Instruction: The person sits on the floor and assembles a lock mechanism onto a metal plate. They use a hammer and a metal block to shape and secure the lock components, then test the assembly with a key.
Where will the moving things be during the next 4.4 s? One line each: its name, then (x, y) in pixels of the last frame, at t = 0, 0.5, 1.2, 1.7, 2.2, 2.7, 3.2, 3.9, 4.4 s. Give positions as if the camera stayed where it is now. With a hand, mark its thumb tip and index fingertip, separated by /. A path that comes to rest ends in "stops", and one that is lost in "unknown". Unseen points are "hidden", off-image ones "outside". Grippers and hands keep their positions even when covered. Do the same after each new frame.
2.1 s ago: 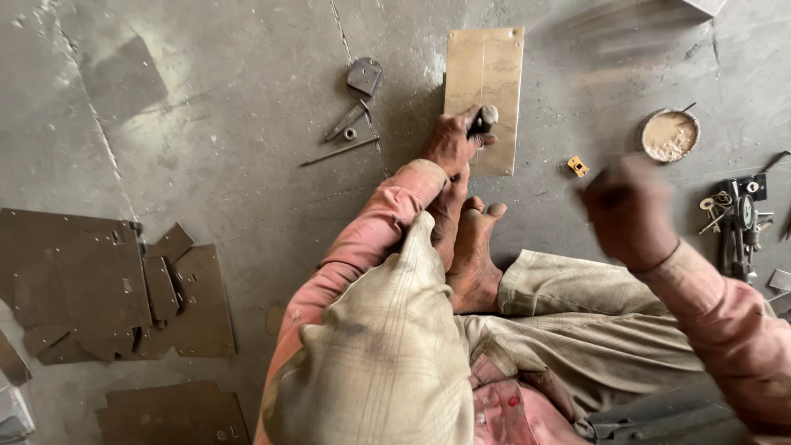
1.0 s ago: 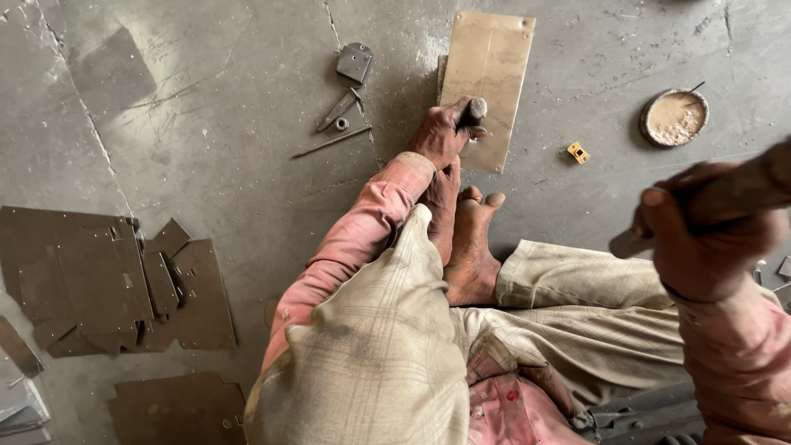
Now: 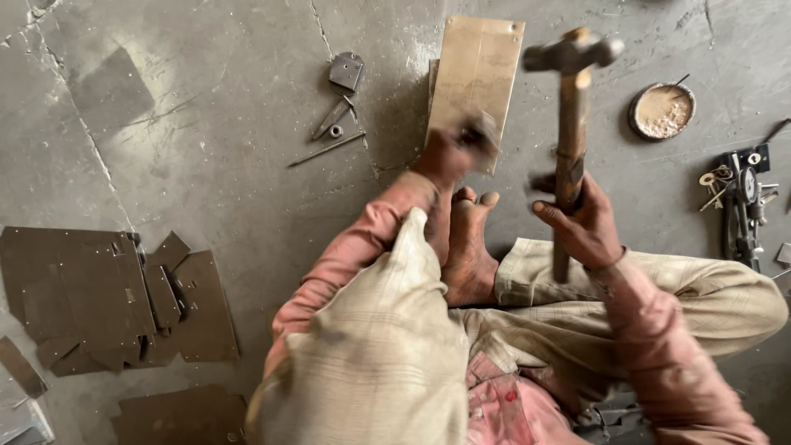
ball-peen hammer: (572, 124) (546, 182) (565, 143) (542, 93) (522, 133) (505, 224) (549, 128) (547, 121) (494, 133)
rectangular metal plate: (476, 87) (469, 44) (477, 143) (484, 151) (485, 128) (474, 129) (480, 104) (479, 109) (492, 107)
steel punch: (478, 132) (529, 232) (513, 211) stops
left hand: (488, 143)/(487, 122) (452, 104)/(446, 88) (422, 102)/(424, 115) (438, 111)/(435, 121) (435, 104)/(435, 114) (444, 116)/(416, 89) (430, 90)/(435, 100) (433, 97)/(438, 105) (435, 97)/(437, 106)
right hand: (538, 202)/(551, 178) (529, 223)/(532, 206) (571, 192)/(595, 151) (561, 127)/(567, 105) (547, 138)/(546, 147) (525, 245)/(516, 242) (552, 199)/(565, 169) (537, 180)/(555, 143) (526, 181)/(529, 138)

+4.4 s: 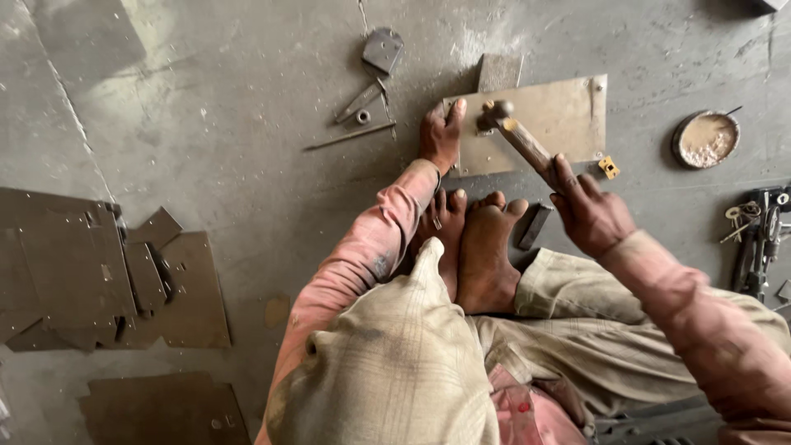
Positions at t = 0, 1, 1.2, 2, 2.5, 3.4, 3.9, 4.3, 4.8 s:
ball-peen hammer: (526, 146) (526, 153) (524, 147) (539, 113) (549, 151) (538, 115) (528, 115) (544, 113) (522, 118)
rectangular metal plate: (538, 121) (538, 126) (531, 118) (520, 124) (521, 118) (478, 148) (487, 135) (496, 141) (502, 146)
left hand: (461, 99)/(459, 108) (457, 92)/(455, 97) (457, 98)/(457, 107) (457, 98)/(455, 110) (451, 91)/(451, 101) (415, 110)/(412, 128) (430, 101)/(426, 114) (441, 96)/(438, 113) (449, 94)/(442, 111)
right hand: (555, 199)/(566, 155) (554, 200)/(561, 159) (554, 204)/(559, 165) (558, 180)/(572, 134) (568, 209)/(581, 168) (562, 177)/(574, 134) (559, 173)/(567, 130) (559, 163)/(571, 119) (550, 166)/(555, 122)

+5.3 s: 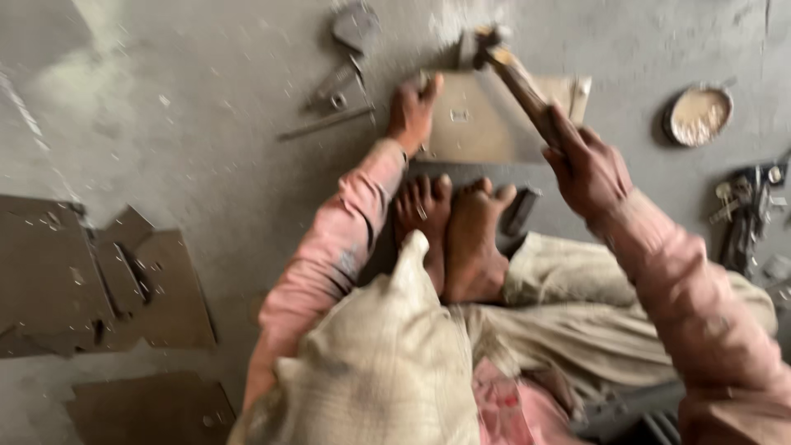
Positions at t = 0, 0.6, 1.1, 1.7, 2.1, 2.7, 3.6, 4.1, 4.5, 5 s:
ball-peen hammer: (522, 89) (600, 122) (545, 118) (521, 118) (513, 127) (524, 125) (535, 129) (563, 180) stops
rectangular metal plate: (498, 119) (512, 71) (518, 82) (506, 66) (485, 64) (470, 66) (468, 68) (467, 74) (466, 46) (459, 62)
left hand: (442, 70)/(433, 91) (467, 132)/(462, 99) (457, 114)/(444, 112) (448, 113)/(437, 117) (442, 112)/(433, 125) (435, 117)/(421, 132) (430, 116)/(421, 132) (441, 125)/(431, 134) (424, 126)/(411, 126) (406, 121)/(403, 125)
right hand: (552, 151)/(561, 105) (592, 203)/(625, 159) (558, 189)/(582, 148) (545, 179)/(555, 136) (542, 186)/(549, 142) (552, 189)/(560, 147) (557, 195)/(571, 151) (478, 210)/(482, 192) (529, 197)/(536, 199) outside

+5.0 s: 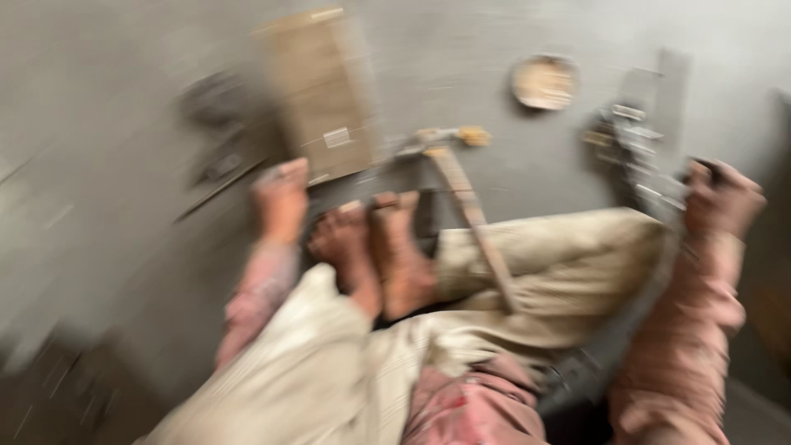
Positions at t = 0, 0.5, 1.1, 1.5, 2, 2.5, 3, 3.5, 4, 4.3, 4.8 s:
dark metal lock body: (213, 99) (213, 99) (263, 100) (334, 141) (334, 144) (259, 142) (333, 140) stops
left hand: (295, 160)/(297, 164) (310, 160)/(307, 159) (277, 123)/(246, 89) (343, 155)/(317, 115) (333, 170)/(304, 121) (267, 171)/(244, 140) (333, 166)/(304, 121) (332, 167)/(297, 111) (332, 166)/(297, 115) stops
right hand: (694, 165)/(685, 170) (424, 170)/(423, 155) (440, 173)/(441, 155) (359, 173)/(348, 105) (356, 169)/(346, 115) (376, 166)/(383, 132) (356, 170)/(348, 106) stops

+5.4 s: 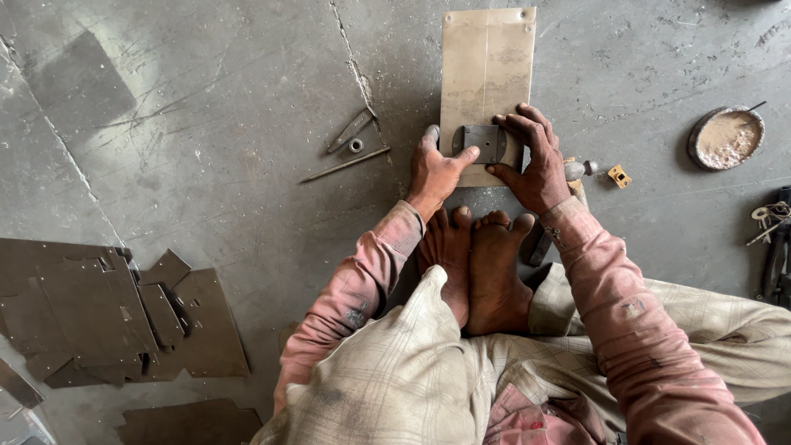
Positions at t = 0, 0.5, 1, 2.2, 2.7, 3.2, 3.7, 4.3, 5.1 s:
rectangular metal plate: (487, 95) (500, 84) (607, 182) (558, 178) (527, 172) (552, 179) (552, 155) (369, 92) (313, 102)
dark metal lock body: (481, 143) (486, 147) (503, 221) hidden hidden hidden hidden hidden hidden
oval keyhole cover: hidden hidden outside outside outside outside (757, 225) (623, 162) (592, 151)
left hand: (474, 149)/(441, 129) (484, 153)/(454, 131) (505, 236)/(534, 205) (524, 215)/(528, 195) (499, 204)/(506, 196) (524, 213)/(523, 211) (526, 200)/(527, 193) (380, 149)/(382, 151) (334, 157)/(336, 147)
right hand: (489, 173)/(508, 116) (511, 154)/(527, 120) (576, 172)/(549, 164) (556, 223)/(550, 192) (771, 190)/(765, 182) (787, 227)/outside (719, 203)/(712, 180) (624, 138)/(616, 137) (577, 124)/(579, 108)

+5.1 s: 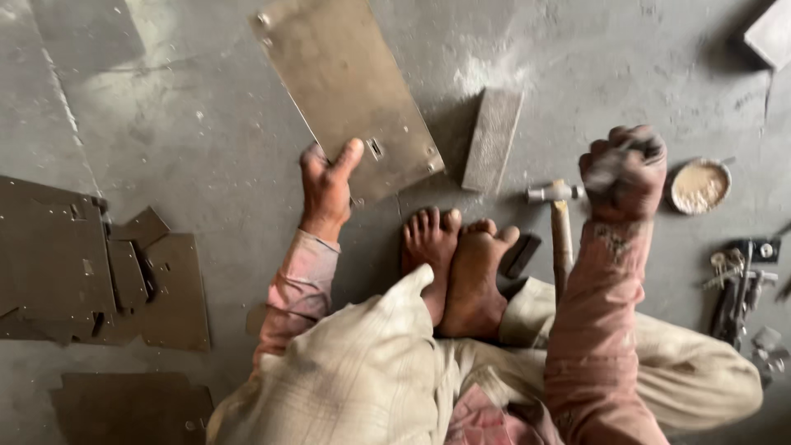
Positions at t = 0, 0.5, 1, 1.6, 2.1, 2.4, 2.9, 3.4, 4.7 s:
rectangular metal plate: (346, 96) (368, 105) (482, 127) (513, 145) (510, 144) (505, 140) stops
oval keyhole cover: (612, 173) (537, 141) (595, 220) (534, 183) (533, 192) (528, 187) (523, 188) stops
left hand: (356, 152)/(358, 143) (374, 146)/(379, 139) (467, 177)/(470, 179) (494, 197)/(493, 194) (495, 196)/(491, 194) (492, 196)/(491, 193) (491, 202)/(486, 194) stops
right hand: (585, 152)/(588, 138) (561, 144)/(565, 142) (588, 182)/(587, 183) (532, 196)/(540, 174) (498, 216)/(533, 182) (498, 223)/(531, 192) (494, 222)/(526, 193) stops

